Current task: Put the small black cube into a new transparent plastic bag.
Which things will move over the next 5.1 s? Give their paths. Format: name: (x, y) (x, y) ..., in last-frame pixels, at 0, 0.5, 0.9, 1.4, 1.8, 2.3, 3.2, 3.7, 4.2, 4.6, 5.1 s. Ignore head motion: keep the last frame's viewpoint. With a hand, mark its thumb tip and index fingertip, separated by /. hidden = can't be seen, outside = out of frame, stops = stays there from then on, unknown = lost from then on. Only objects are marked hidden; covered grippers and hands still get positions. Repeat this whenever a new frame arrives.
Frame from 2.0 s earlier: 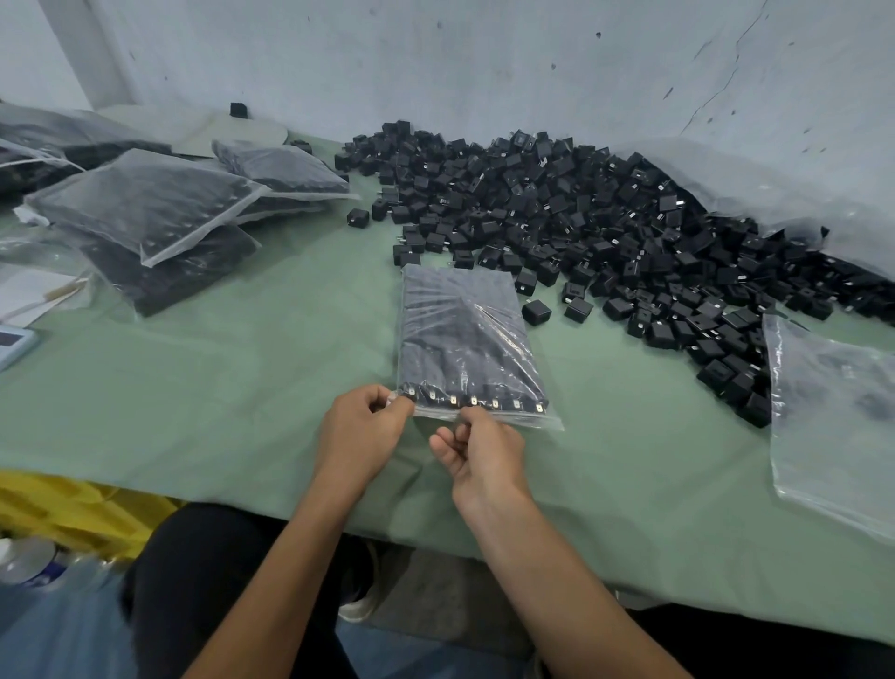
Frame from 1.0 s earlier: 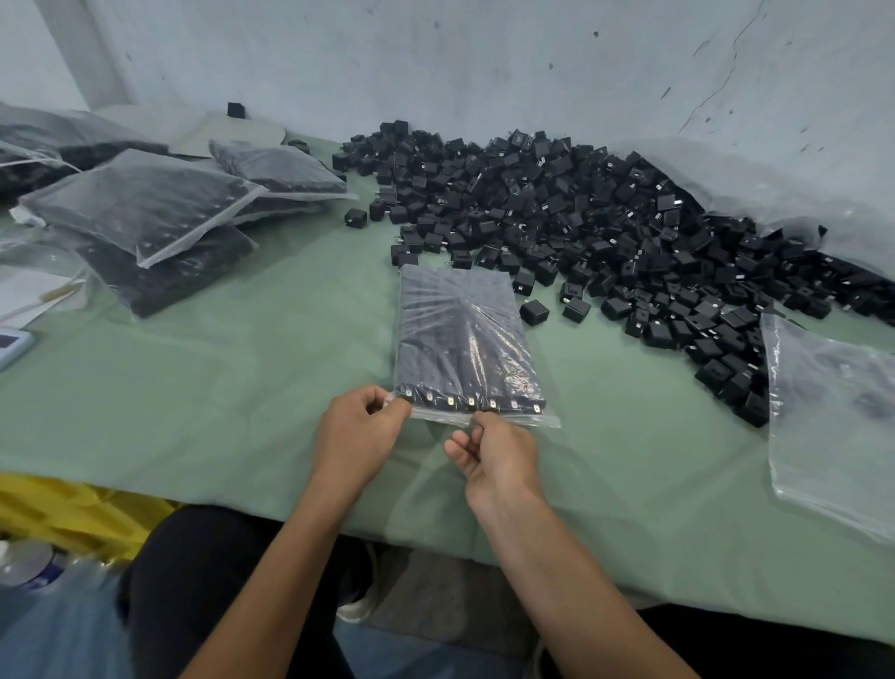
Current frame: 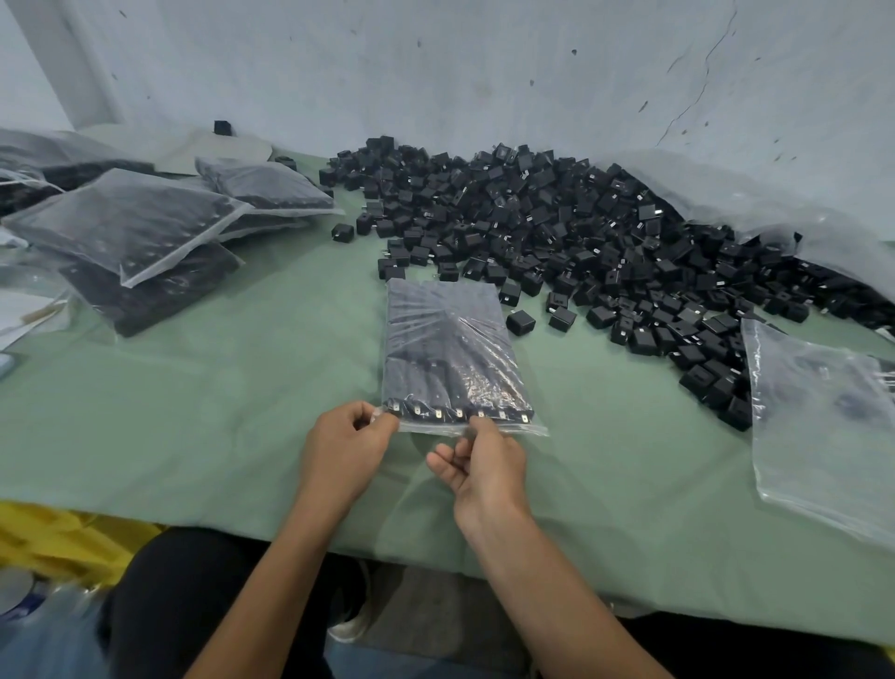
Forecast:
right hand: (469, 420)/(463, 426) (474, 424)/(471, 429) (468, 434)/(463, 431) (469, 434)/(463, 428) (477, 428)/(474, 429) (485, 428)/(479, 429) (482, 431)/(475, 431) (481, 430)/(476, 430) (485, 429)/(480, 428) (490, 433)/(483, 428) (498, 432)/(488, 431)

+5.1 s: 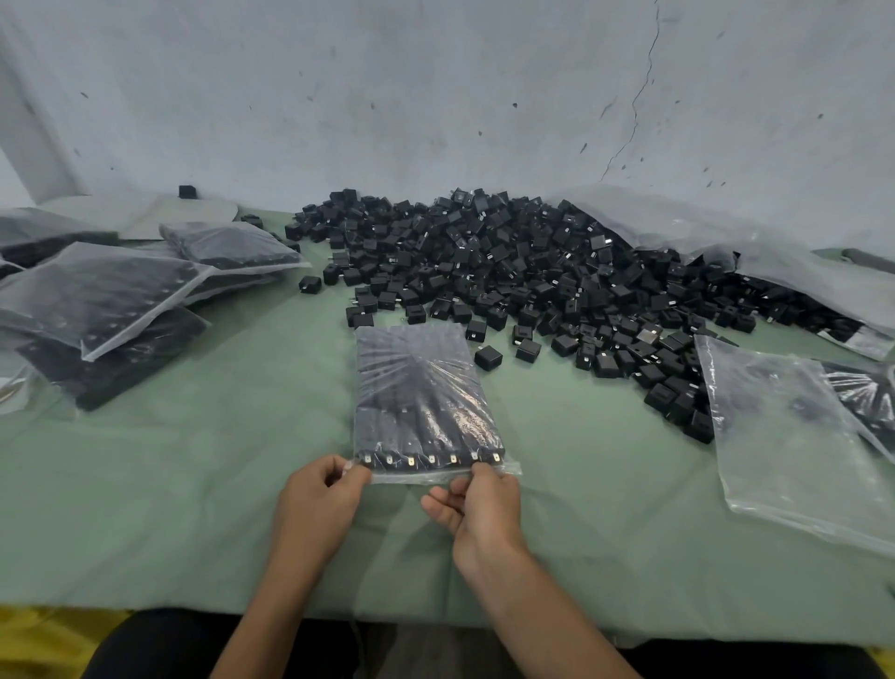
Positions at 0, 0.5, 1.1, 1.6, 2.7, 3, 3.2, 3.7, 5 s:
left hand: (359, 468)/(347, 484) (364, 470)/(348, 494) (362, 470)/(349, 491) (362, 470)/(348, 493) (492, 469)/(488, 469) (495, 463)/(487, 465) (461, 463)/(461, 469) (452, 469)/(457, 477) (355, 480)/(359, 480)
right hand: (473, 470)/(463, 470) (484, 470)/(478, 471) (500, 470)/(492, 468) (509, 467)/(507, 476) (516, 470)/(510, 485) (508, 471)/(508, 468) (509, 471)/(511, 476) (497, 477)/(499, 473) (508, 472)/(512, 477)

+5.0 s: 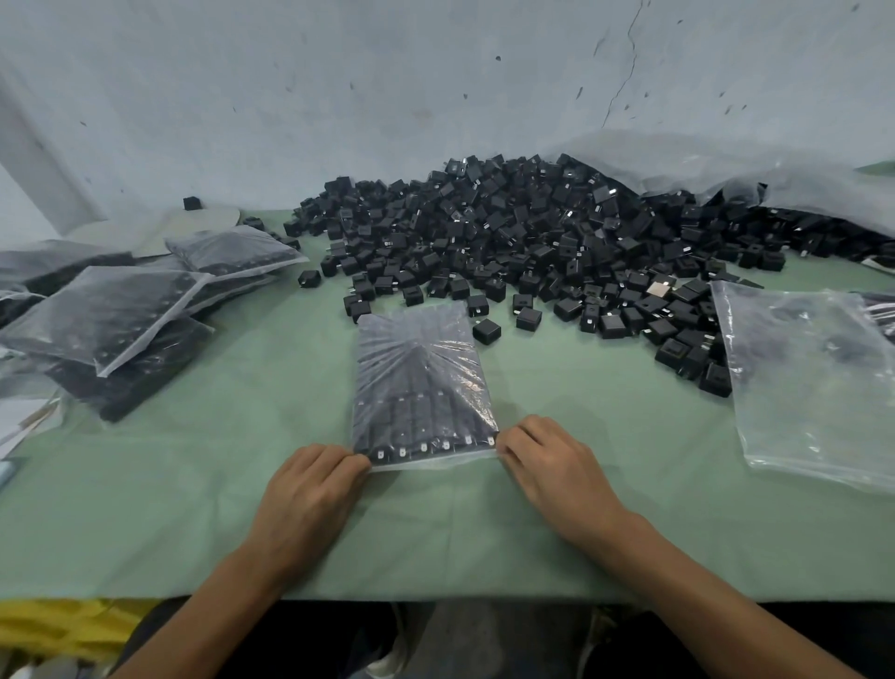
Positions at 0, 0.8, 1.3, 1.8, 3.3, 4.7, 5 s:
clear zip bag filled with black cubes: (421, 386) (420, 384) (420, 379) (421, 379) (443, 373) (453, 412) (449, 412)
left hand: (355, 466)/(359, 466) (417, 449)/(414, 463) (430, 447)/(430, 455) (419, 455)/(428, 455) (422, 445)/(420, 447) (398, 366)/(398, 359) (371, 361)/(355, 398)
right hand: (504, 446)/(509, 451) (466, 455)/(469, 457) (457, 454)/(460, 457) (467, 453)/(472, 458) (500, 399)/(486, 432) (536, 384)/(547, 368) (540, 385)/(546, 368)

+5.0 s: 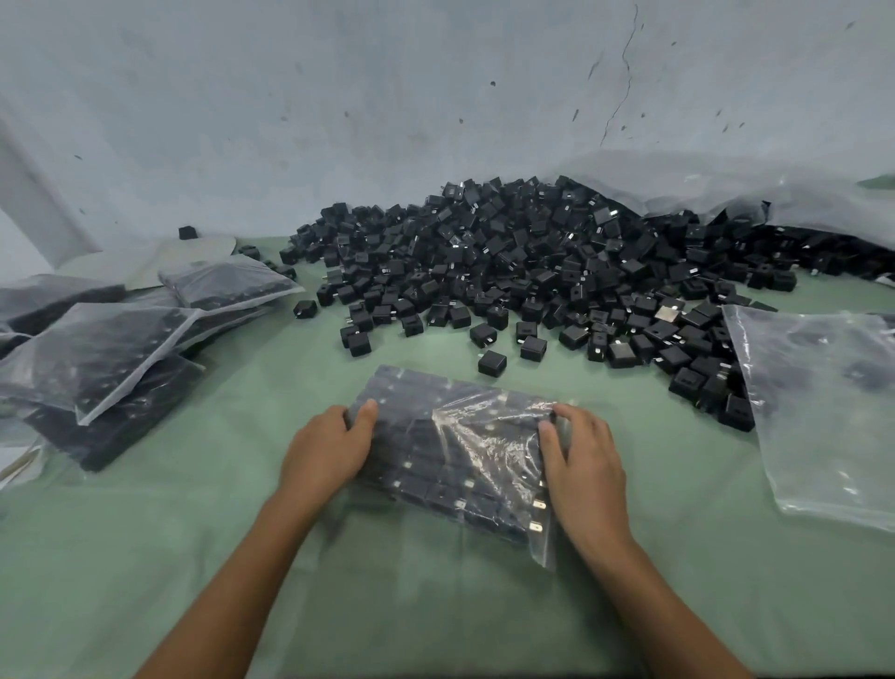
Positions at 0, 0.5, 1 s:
clear zip bag filled with black cubes: (453, 454) (454, 461) (197, 299)
left hand: (369, 400)/(353, 439) (367, 395)/(369, 424) (82, 308)/(114, 318)
right hand: (549, 424)/(555, 404) (551, 424)/(554, 409) (549, 431)/(546, 433)

